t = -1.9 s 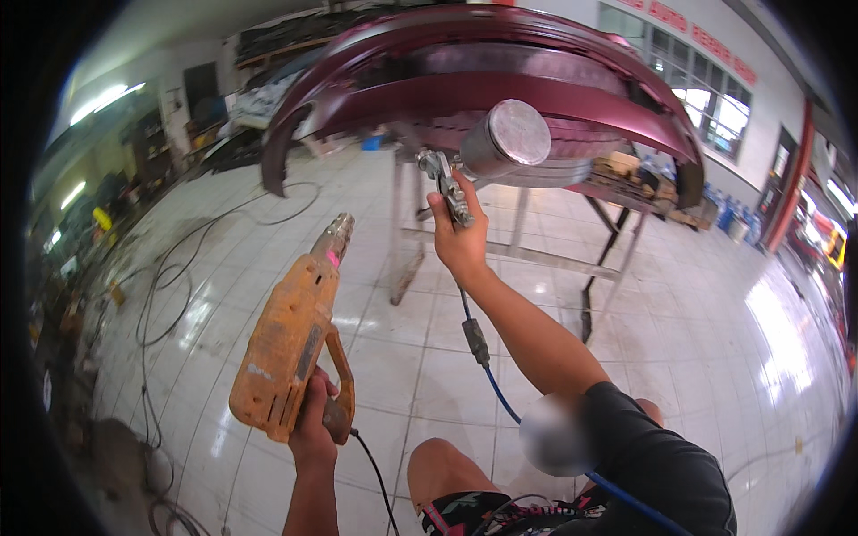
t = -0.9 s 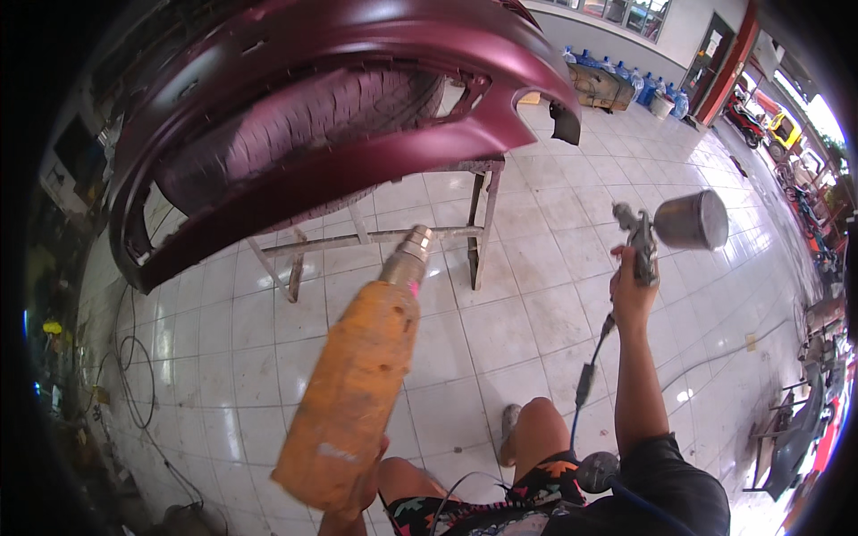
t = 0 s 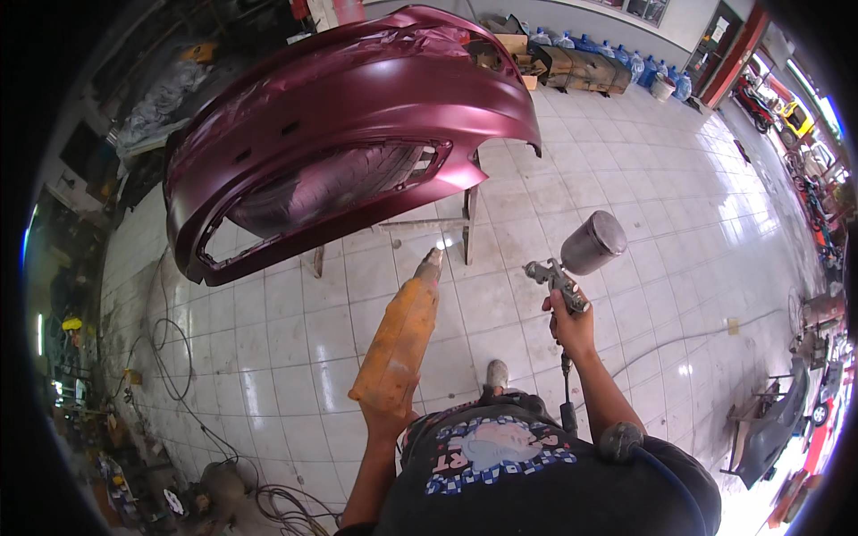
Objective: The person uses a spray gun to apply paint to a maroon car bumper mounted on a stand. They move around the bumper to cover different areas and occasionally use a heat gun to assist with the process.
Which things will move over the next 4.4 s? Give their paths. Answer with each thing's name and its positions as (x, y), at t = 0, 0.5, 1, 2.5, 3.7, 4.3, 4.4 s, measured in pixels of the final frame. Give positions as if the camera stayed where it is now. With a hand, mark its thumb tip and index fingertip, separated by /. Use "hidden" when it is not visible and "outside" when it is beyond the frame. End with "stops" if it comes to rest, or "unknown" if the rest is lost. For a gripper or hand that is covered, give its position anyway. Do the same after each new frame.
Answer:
orange heat gun: (399, 338) (317, 342) (355, 295) (434, 371) (148, 370) (147, 358) (153, 363)
metal paint spray gun with cup: (574, 265) (494, 321) (469, 306) (494, 360) (272, 343) (208, 318) (200, 314)
left hand: (419, 377)/(402, 364) (331, 373)/(320, 364) (370, 347)/(365, 317) (387, 336)/(390, 310) (174, 402)/(174, 388) (160, 377)/(157, 373) (165, 377)/(163, 374)
right hand: (552, 292)/(553, 276) (467, 354)/(475, 333) (444, 351)/(455, 309) (445, 429)/(477, 369) (282, 381)/(276, 364) (216, 344)/(212, 333) (205, 341)/(202, 330)

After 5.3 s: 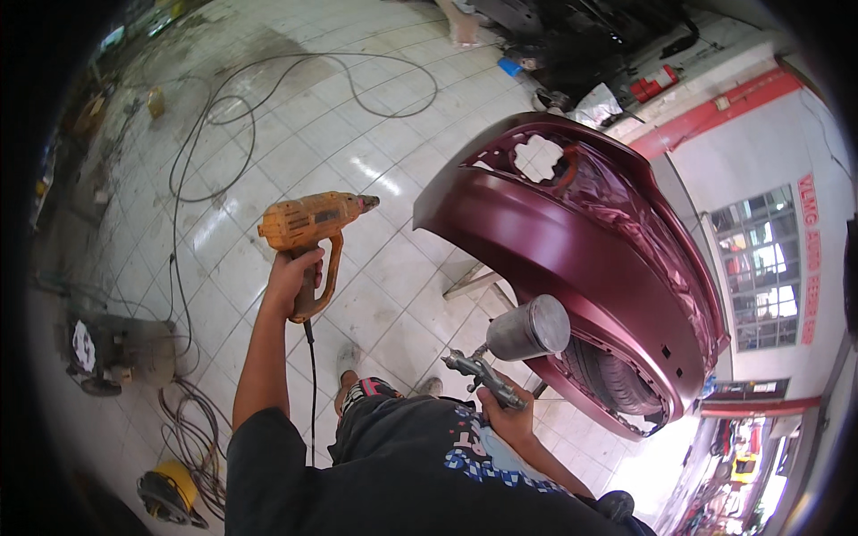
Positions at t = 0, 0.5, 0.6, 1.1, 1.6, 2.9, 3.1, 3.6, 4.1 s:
orange heat gun: (311, 224) (438, 98) (482, 89) (610, 132) (642, 144) (505, 124) (459, 128) (420, 157) (380, 178)
metal paint spray gun with cup: (504, 352) (557, 359) (561, 360) (552, 371) (547, 374) (718, 229) (711, 207) (726, 209) (644, 134)
left hand: (321, 251)/(318, 252) (445, 138)/(434, 141) (482, 127)/(470, 134) (603, 155)/(582, 160) (634, 164)/(612, 168) (508, 195)/(499, 166) (463, 198)/(461, 166) (429, 227)/(434, 191) (395, 241)/(393, 207)
right hand: (478, 391)/(482, 371) (531, 393)/(533, 373) (536, 395)/(539, 374) (538, 410)/(538, 387) (533, 414)/(533, 391) (690, 221)/(677, 233) (686, 194)/(675, 209) (698, 194)/(697, 206) (615, 127)/(615, 141)

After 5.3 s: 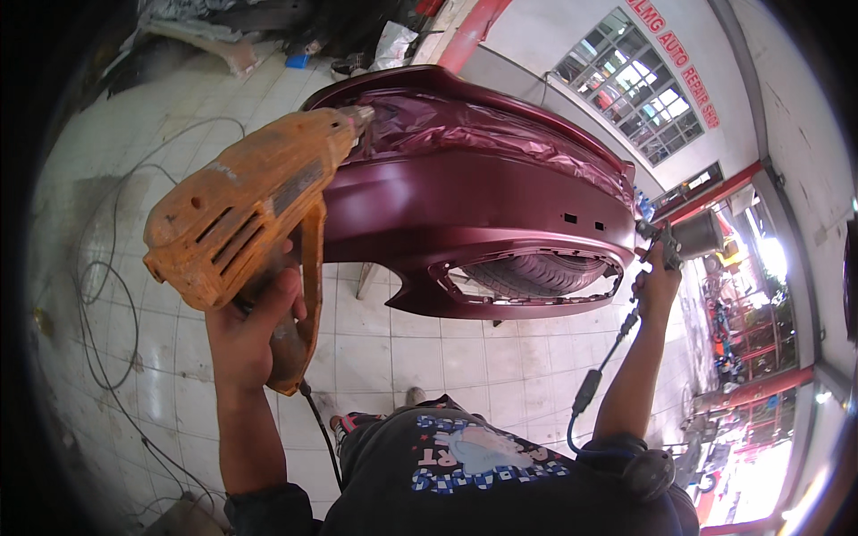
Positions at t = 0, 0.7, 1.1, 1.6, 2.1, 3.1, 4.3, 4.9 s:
orange heat gun: (255, 208) (410, 169) (478, 172) (415, 159) (332, 168) (366, 216) (278, 229) (254, 275)
metal paint spray gun with cup: (676, 239) (664, 352) (661, 360) (646, 355) (645, 350) (647, 359) (640, 355) (646, 343)
left hand: (291, 274)/(275, 235) (406, 251)/(394, 226) (477, 258)/(457, 227) (426, 257)/(393, 217) (349, 237)/(329, 221) (361, 287)/(346, 261) (275, 287)/(271, 279) (291, 305)/(282, 305)
right hand: (660, 243)/(648, 255) (649, 352)/(642, 356) (648, 358)/(640, 361) (634, 355)/(623, 360) (635, 350)/(624, 356) (635, 359)/(625, 365) (624, 355)/(622, 356) (636, 344)/(627, 350)

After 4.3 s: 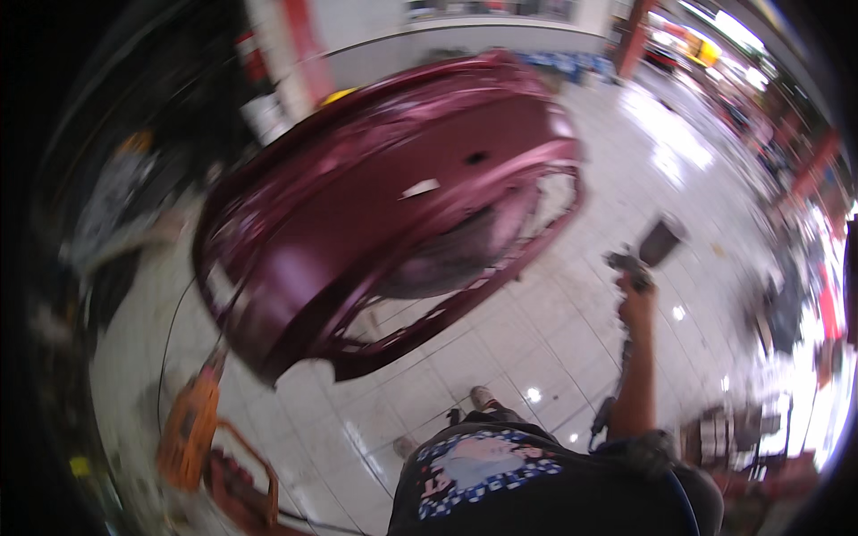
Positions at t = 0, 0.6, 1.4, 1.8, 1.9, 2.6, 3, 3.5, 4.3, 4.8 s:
orange heat gun: (192, 426) (204, 454) (219, 453) (204, 445) (208, 447) outside outside (299, 511) (252, 523) (266, 496)
metal paint spray gun with cup: (643, 259) (639, 245) (643, 235) (648, 251) (649, 253) (655, 210) (647, 212) (672, 301) (656, 304) (673, 321)
left hand: (208, 460)/(213, 450) (227, 460)/(231, 458) (236, 452)/(242, 454) (223, 451)/(229, 453) (228, 456)/(233, 457) outside outside (325, 534)/(322, 531) outside/(273, 532) (299, 515)/(286, 508)
right hand: (621, 273)/(622, 272) (625, 254)/(621, 265) (622, 247)/(622, 257) (628, 259)/(626, 270) (629, 260)/(625, 273) (642, 225)/(640, 231) (630, 230)/(629, 236) (659, 315)/(657, 319) (641, 321)/(637, 324) (657, 332)/(654, 333)

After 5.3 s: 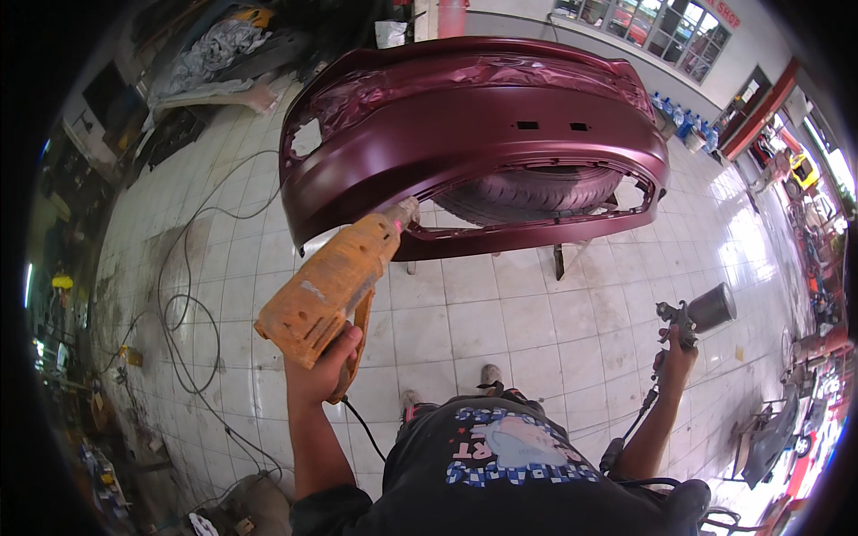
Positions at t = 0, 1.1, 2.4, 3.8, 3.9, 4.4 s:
orange heat gun: (335, 284) (428, 205) (308, 119) (421, 78) (425, 76) (414, 81)
metal paint spray gun with cup: (694, 316) (689, 318) (688, 306) (694, 332) (695, 333) (697, 340)
left hand: (353, 331)/(343, 321) (452, 263)/(434, 236) (343, 157)/(324, 153) (428, 121)/(418, 111) (431, 120)/(423, 110) (420, 124)/(411, 111)
right hand: (677, 324)/(670, 330) (671, 325)/(664, 331) (675, 312)/(667, 319) (677, 334)/(671, 341) (678, 335)/(671, 342) (681, 341)/(679, 343)

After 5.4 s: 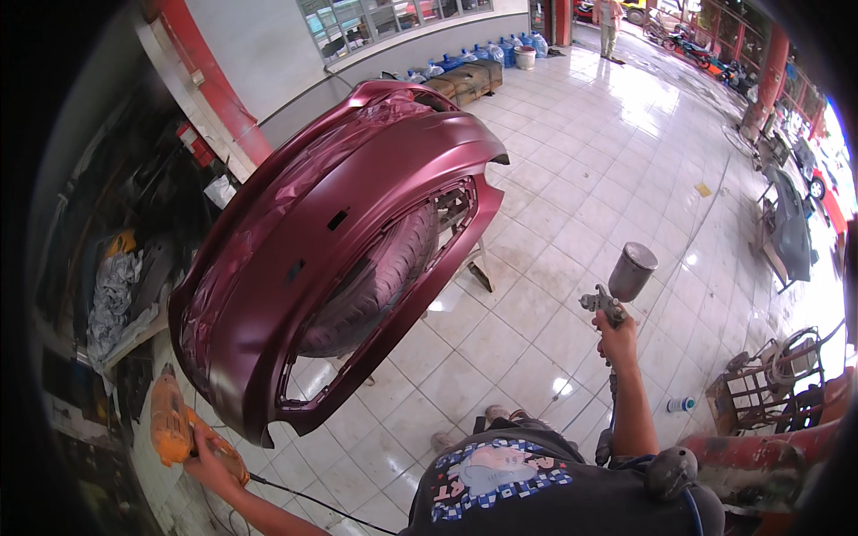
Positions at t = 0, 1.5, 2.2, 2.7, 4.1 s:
orange heat gun: (170, 418) (180, 472) (239, 498) (211, 498) (177, 470)
metal paint spray gun with cup: (618, 289) (592, 285) (556, 292) (548, 304) (538, 325)
left hand: (196, 426)/(195, 427) (192, 472)/(197, 471) (239, 493)/(249, 494) (214, 499)/(223, 497) (183, 489)/(191, 480)
right hand: (600, 311)/(601, 314) (579, 306)/(583, 311) (539, 313)/(549, 314) (532, 324)/(542, 325) (523, 345)/(533, 346)

